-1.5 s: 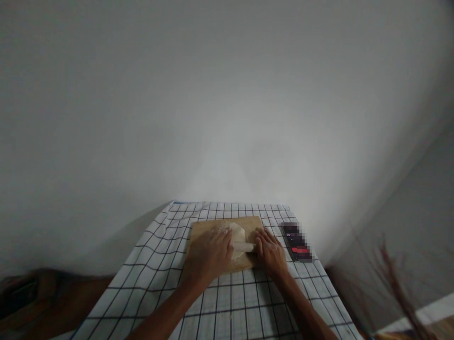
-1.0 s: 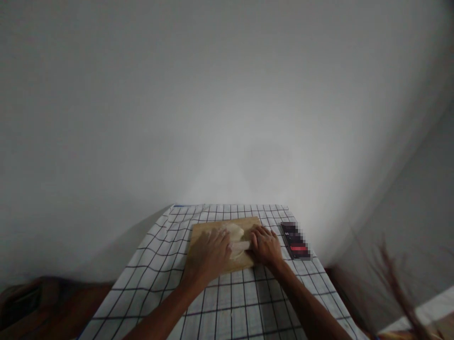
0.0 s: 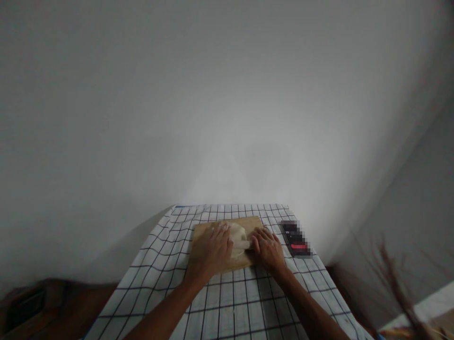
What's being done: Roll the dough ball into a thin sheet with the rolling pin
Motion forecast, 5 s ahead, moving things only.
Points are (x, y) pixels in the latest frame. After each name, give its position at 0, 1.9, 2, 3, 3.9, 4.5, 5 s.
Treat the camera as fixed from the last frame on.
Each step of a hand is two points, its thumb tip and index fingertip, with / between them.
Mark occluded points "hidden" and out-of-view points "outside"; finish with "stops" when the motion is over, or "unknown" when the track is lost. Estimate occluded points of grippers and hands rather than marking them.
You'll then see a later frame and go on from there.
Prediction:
wooden rolling pin: (240, 245) (248, 252) (248, 252) (239, 230) (242, 236) (245, 235) (245, 241)
right hand: (255, 239)/(252, 235) (253, 259)/(255, 252) (254, 257)/(257, 251) (251, 216)/(252, 219) (257, 228)/(256, 223) (261, 227)/(257, 225) (262, 236)/(260, 230)

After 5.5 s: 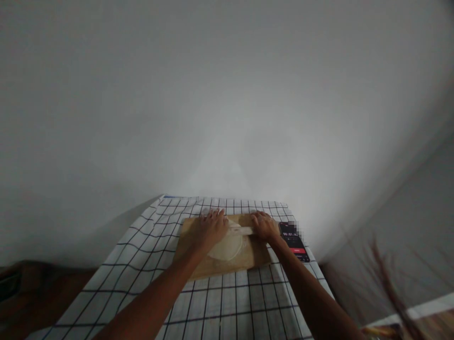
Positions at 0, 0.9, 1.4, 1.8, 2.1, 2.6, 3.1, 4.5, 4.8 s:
wooden rolling pin: (238, 230) (254, 221) (260, 204) (257, 203) (260, 202) (266, 202) (271, 205) (265, 205) (262, 206)
pale flattened dough: (226, 242) (226, 242) (226, 240) (230, 243) (249, 222) (229, 239) (230, 240) (216, 248) (213, 249)
left hand: (224, 220)/(224, 212) (206, 227)/(212, 217) (231, 236)/(239, 227) (230, 238)/(241, 239) (242, 209)/(244, 200) (205, 261)/(201, 272) (229, 254)/(232, 244) (223, 243)/(237, 240) (223, 243)/(227, 240)
right hand: (254, 217)/(252, 216) (266, 239)/(265, 235) (263, 215)/(258, 219) (260, 217)/(256, 219) (264, 217)/(258, 220) (267, 217)/(263, 222) (268, 219)/(266, 224) (264, 219)/(262, 224) (262, 220)/(261, 225)

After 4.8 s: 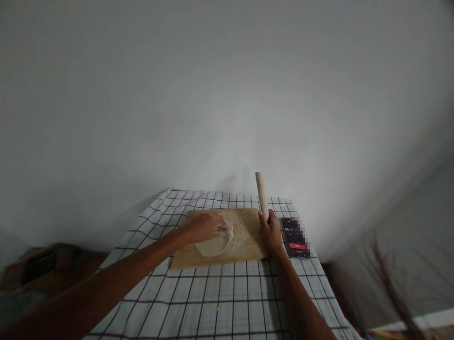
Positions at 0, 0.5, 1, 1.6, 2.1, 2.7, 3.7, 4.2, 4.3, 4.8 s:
wooden rolling pin: (263, 200) (258, 203) (228, 216) (231, 222) (231, 232) (239, 223) (236, 230) (239, 224) (239, 226) (234, 241)
left hand: (223, 234)/(228, 232) (213, 227)/(224, 220) (208, 209)/(215, 207) (221, 213)/(223, 205) (220, 225)/(225, 215) (228, 210)/(229, 205) (225, 219)/(228, 210) (229, 212)/(229, 204) (230, 214)/(231, 204) (221, 231)/(229, 217)
right hand: (263, 214)/(262, 219) (259, 217)/(259, 220) (232, 216)/(247, 224) (240, 213)/(245, 215) (243, 235)/(242, 227) (250, 213)/(249, 211) (250, 223)/(250, 221) (250, 213)/(249, 212) unknown

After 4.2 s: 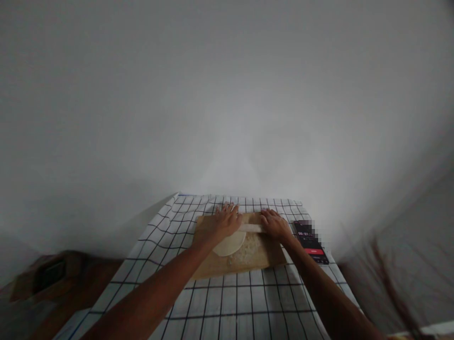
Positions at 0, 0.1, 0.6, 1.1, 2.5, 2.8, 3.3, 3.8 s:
wooden rolling pin: (250, 228) (250, 230) (247, 246) (248, 225) (246, 222) (250, 224) (252, 244) (247, 221)
left hand: (238, 215)/(238, 207) (239, 217)/(240, 208) (233, 237)/(240, 221) (235, 217)/(237, 211) (233, 216)/(237, 213) (238, 218)/(239, 209) (241, 246)/(245, 228) (236, 218)/(239, 212)

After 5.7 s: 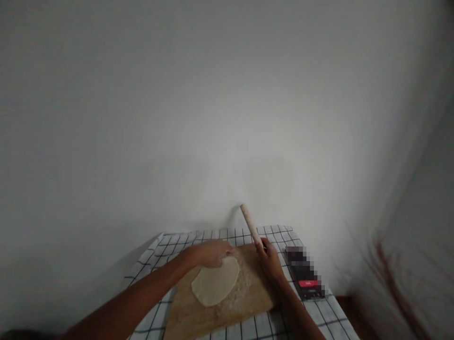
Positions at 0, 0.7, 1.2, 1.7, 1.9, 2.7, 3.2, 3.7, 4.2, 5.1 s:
wooden rolling pin: (253, 230) (252, 235) (258, 231) (265, 228) (264, 226) (263, 231) (265, 229) (252, 235) (243, 260) (242, 274)
pale flattened dough: (216, 280) (216, 286) (237, 248) (236, 272) (237, 273) (237, 271) (220, 266) (217, 269) (220, 274) (220, 274)

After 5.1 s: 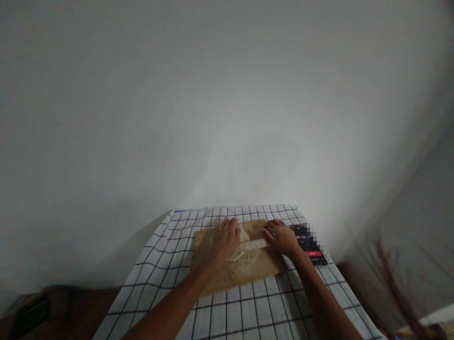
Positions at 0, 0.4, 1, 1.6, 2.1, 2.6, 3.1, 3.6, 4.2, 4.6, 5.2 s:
wooden rolling pin: (251, 245) (255, 258) (247, 239) (250, 253) (249, 238) (249, 248) (250, 250) (256, 239) (250, 254) (246, 265) (260, 257)
left hand: (238, 229)/(239, 222) (242, 247)/(245, 231) (232, 232)/(232, 221) (236, 248)/(240, 232) (236, 226)/(237, 218) unknown
right hand: (264, 230)/(265, 231) (274, 250)/(269, 244) (263, 225)/(263, 223) (269, 253)/(263, 243) (263, 223)/(261, 224) (267, 246)/(265, 241) (265, 246)/(264, 239) (271, 231)/(269, 228) (264, 261)/(259, 250) (263, 275)/(257, 259) (270, 282)/(266, 263)

